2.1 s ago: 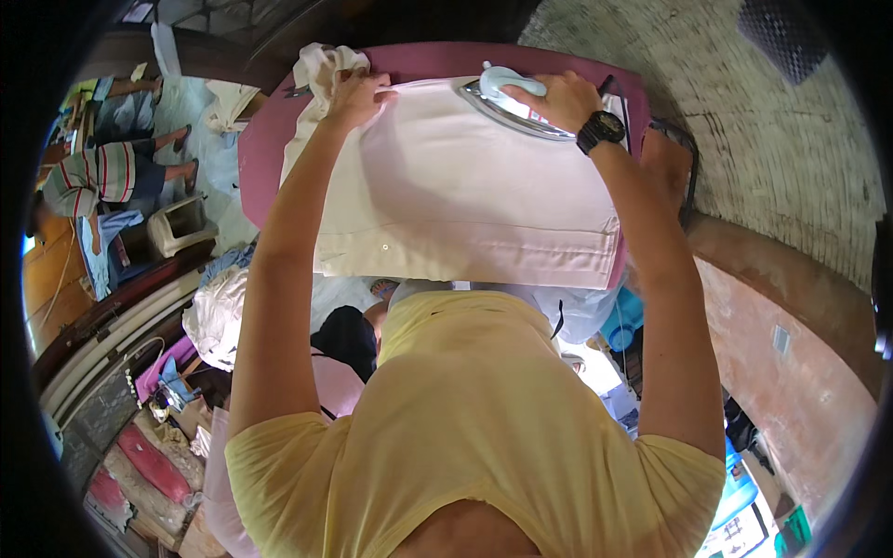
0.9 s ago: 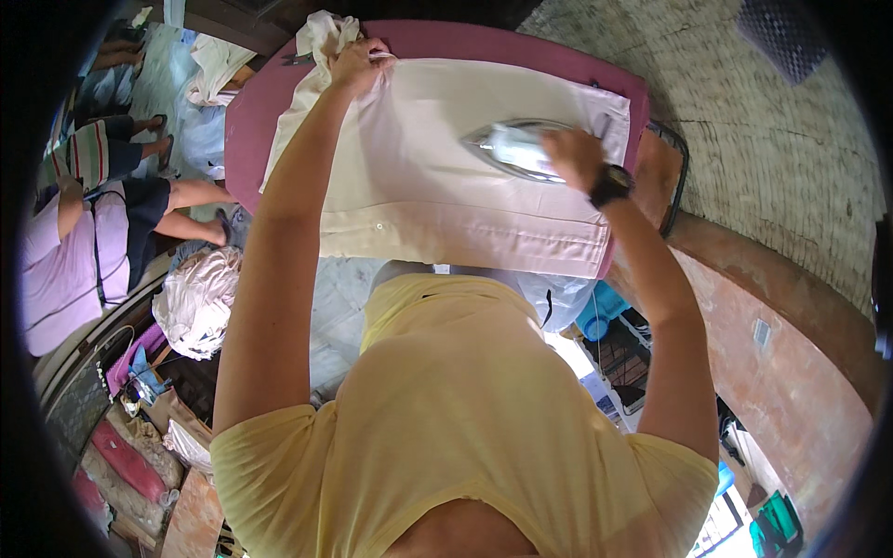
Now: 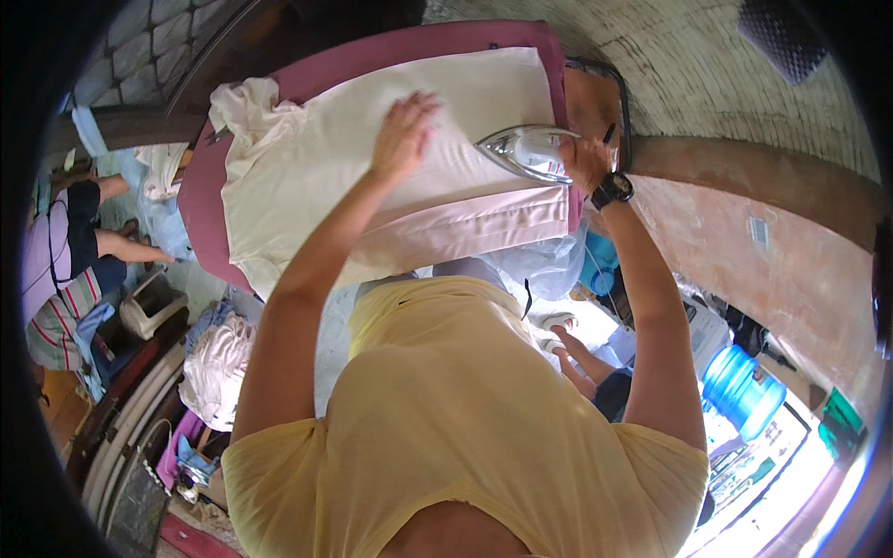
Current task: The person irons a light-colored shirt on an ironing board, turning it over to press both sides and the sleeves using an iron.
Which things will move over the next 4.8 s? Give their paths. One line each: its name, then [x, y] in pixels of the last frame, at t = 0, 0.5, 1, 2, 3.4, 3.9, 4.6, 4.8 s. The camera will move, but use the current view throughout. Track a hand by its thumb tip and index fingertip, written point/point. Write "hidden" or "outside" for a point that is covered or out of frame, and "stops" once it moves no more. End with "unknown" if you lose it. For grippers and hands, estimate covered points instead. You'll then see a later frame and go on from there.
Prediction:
white and light blue clothes iron: [533, 152] [526, 155] [546, 155] [496, 80] [238, 214] [243, 243] [370, 145] [331, 108]
pale pink satin shirt: [398, 174] [407, 167] [403, 165] [379, 178] [362, 181] [356, 186] stops
left hand: [425, 126]/[430, 102] [450, 136]/[459, 109] [449, 136]/[460, 110] [379, 129]/[376, 106] [226, 241]/[230, 246] [221, 250]/[234, 248] [308, 169]/[303, 153] [307, 168]/[304, 154]
right hand: [554, 148]/[556, 149] [544, 150]/[548, 156] [559, 148]/[562, 153] [490, 72]/[511, 84] [223, 229]/[253, 202] [229, 259]/[255, 233] [352, 136]/[377, 137] [311, 87]/[332, 104]

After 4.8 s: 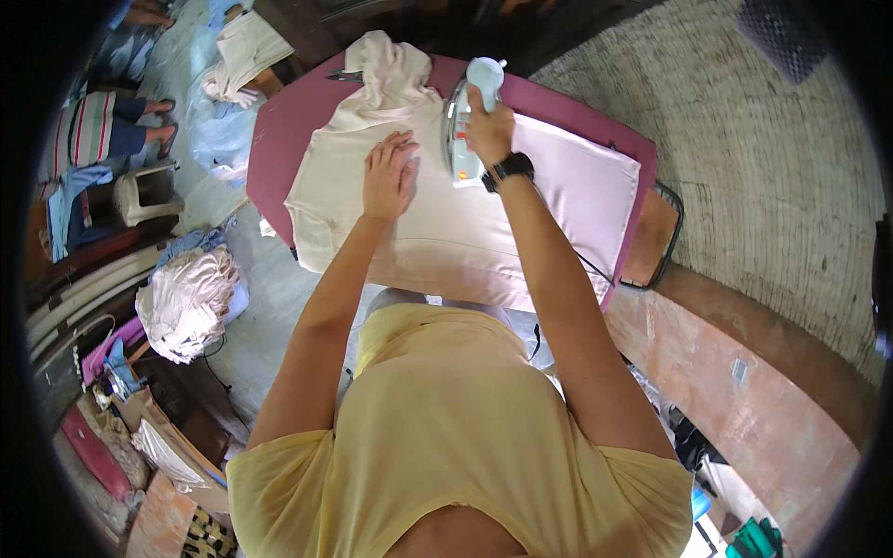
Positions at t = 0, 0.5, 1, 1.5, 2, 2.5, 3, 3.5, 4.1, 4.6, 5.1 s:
white and light blue clothes iron: [472, 123] [501, 137] [597, 180] [618, 180] [631, 177] [602, 191] [608, 244] [653, 246] [654, 248] stops
pale pink satin shirt: [446, 206] [460, 204] [484, 201] [492, 197] [492, 198] [488, 197] [492, 200] [499, 204] [504, 201] [488, 203] [464, 226]
left hand: [414, 161]/[417, 146] [416, 162]/[414, 146] [499, 182]/[510, 160] [501, 178]/[509, 156] [497, 179]/[506, 158] [503, 178]/[507, 155] [502, 179]/[509, 156] [489, 154]/[496, 138] [578, 248]/[593, 248] [576, 315]/[582, 306] [564, 323]/[562, 319]
right hand: [468, 93]/[472, 119] [500, 117]/[498, 144] [614, 169]/[594, 184] [647, 167]/[627, 175] [652, 160]/[634, 168] [627, 175]/[603, 182] [637, 238]/[619, 235] [679, 217]/[666, 233] [660, 229]/[655, 244] [627, 170]/[642, 159] [642, 171]/[637, 159]

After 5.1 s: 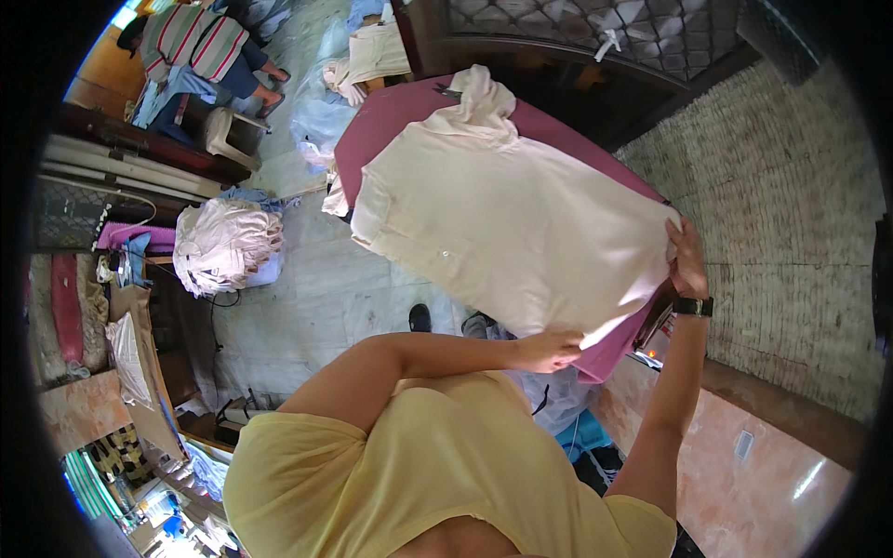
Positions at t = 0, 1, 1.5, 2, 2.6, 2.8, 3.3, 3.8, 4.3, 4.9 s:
pale pink satin shirt: [509, 223] [347, 410] [490, 292] [693, 170] [507, 279] [504, 274] [527, 239] [504, 236] [499, 235] [520, 234]
left hand: [571, 365]/[571, 358] [270, 303]/[266, 297] [247, 63]/[250, 42] unknown

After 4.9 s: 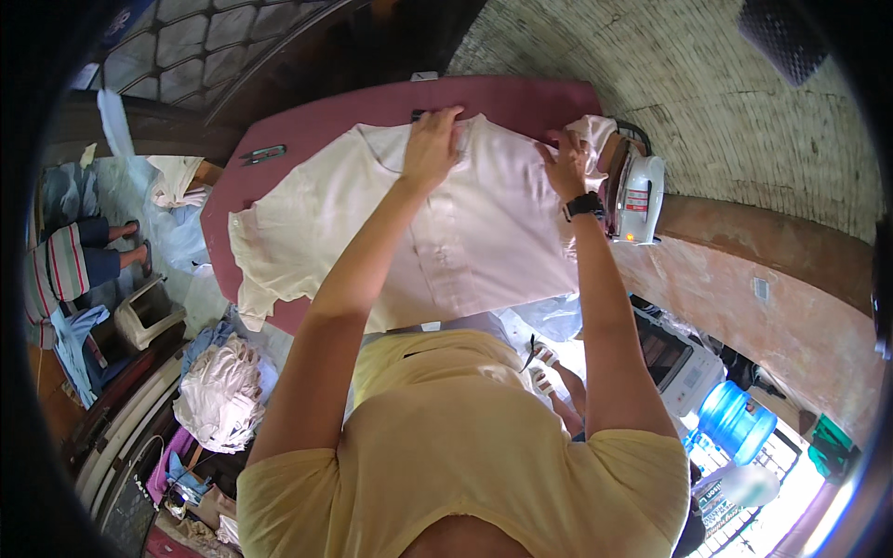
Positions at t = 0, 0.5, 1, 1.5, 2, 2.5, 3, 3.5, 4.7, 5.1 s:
white and light blue clothes iron: [638, 197] [638, 197] [638, 197] [638, 197] [638, 197] [638, 197] [648, 203] [499, 137] [484, 157] [486, 166]
pale pink satin shirt: [433, 234] [443, 234] [446, 228] [442, 226] [439, 227] [456, 228] [454, 225] [434, 230] [434, 231] [427, 234]
left hand: [462, 129]/[461, 111] [483, 119]/[475, 110] [485, 108]/[473, 102] [346, 116]/[340, 113] [400, 130]/[397, 114] [491, 153]/[496, 126] [457, 113]/[458, 105] [445, 168]/[437, 164] [436, 173]/[430, 170] [388, 170]/[393, 158]
right hand: [540, 144]/[550, 134] [528, 142]/[529, 133] [517, 141]/[514, 133] [501, 113]/[501, 110] [508, 112]/[514, 103] [560, 144]/[568, 142] [658, 169]/[677, 175] [482, 119]/[510, 90] [472, 162]/[486, 124] [477, 168]/[486, 131]

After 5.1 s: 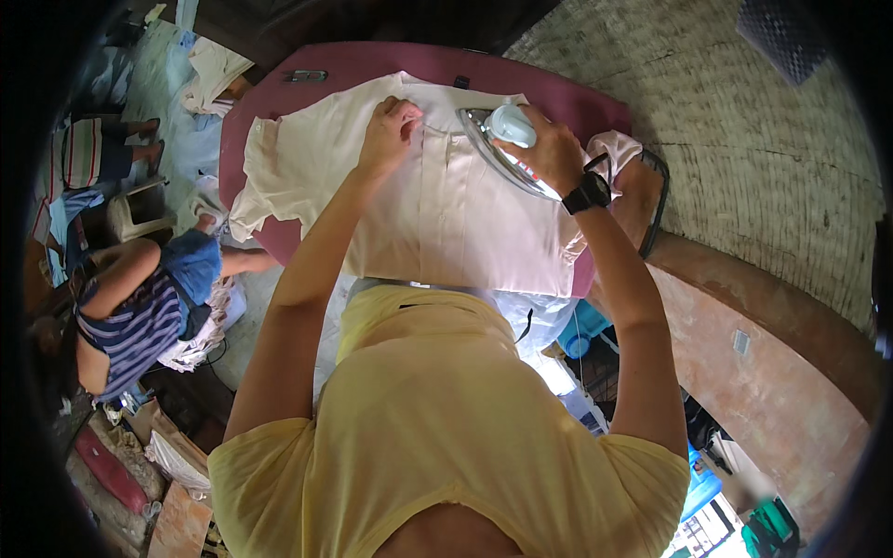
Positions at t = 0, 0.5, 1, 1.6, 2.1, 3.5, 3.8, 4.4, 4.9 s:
white and light blue clothes iron: [508, 146] [457, 154] [417, 122] [409, 114] [531, 120] [517, 100] [494, 93] [440, 72] [444, 74]
pale pink satin shirt: [433, 198] [427, 204] [414, 198] [421, 198] [438, 193] [434, 205] [436, 204] [433, 205] [428, 207]
left hand: [414, 127]/[422, 116] [384, 85]/[382, 74] [372, 63]/[367, 66] [355, 66]/[348, 58] [478, 55]/[474, 50] [408, 82]/[390, 80] [403, 79]/[389, 76] [380, 79]/[372, 75] [384, 91]/[363, 87]
right hand: [499, 145]/[517, 114] [449, 156]/[465, 119] [404, 116]/[432, 94] [402, 112]/[427, 79] [523, 113]/[551, 92] [511, 105]/[515, 69] [491, 98]/[490, 61] [439, 79]/[434, 45] [442, 79]/[440, 44]

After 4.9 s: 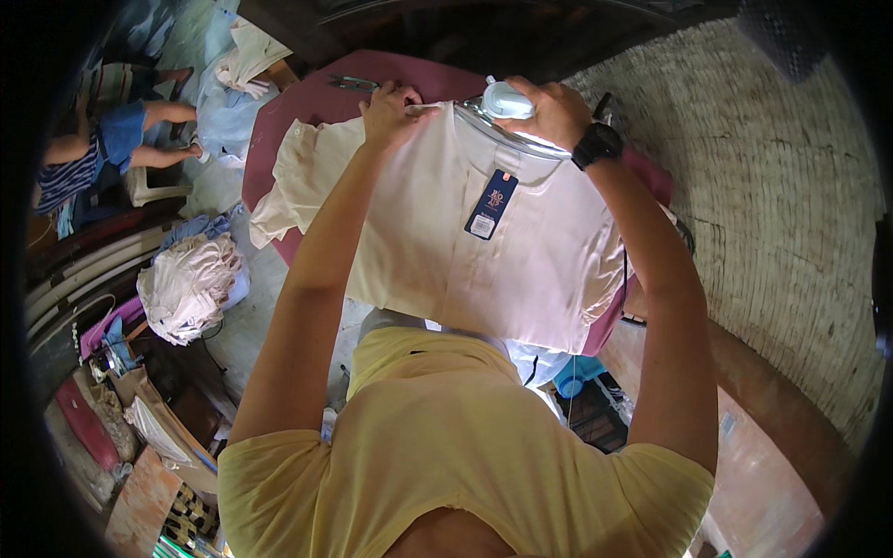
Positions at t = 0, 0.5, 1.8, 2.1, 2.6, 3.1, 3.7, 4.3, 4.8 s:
white and light blue clothes iron: [508, 117] [587, 185] [396, 235] [390, 162] [370, 230] [517, 302] [596, 258] [658, 327] [659, 292]
pale pink satin shirt: [460, 244] [467, 246] [455, 236] [465, 237] [463, 229] [468, 239] [471, 242] [491, 233] [459, 227]
left hand: [436, 114]/[415, 105] [512, 207]/[518, 192] [364, 114]/[357, 110] [371, 116]/[365, 113] [358, 113]/[354, 107] [551, 152]/[554, 133] [562, 149]/[555, 137] [417, 106]/[418, 85] [332, 133]/[317, 107]
right hand: [503, 119]/[507, 80] [566, 158]/[595, 138] [401, 203]/[435, 182] [406, 134]/[449, 125] [385, 200]/[423, 178] [509, 283]/[546, 274] [559, 227]/[598, 232] [660, 294]/[678, 296] [669, 262]/[698, 270]

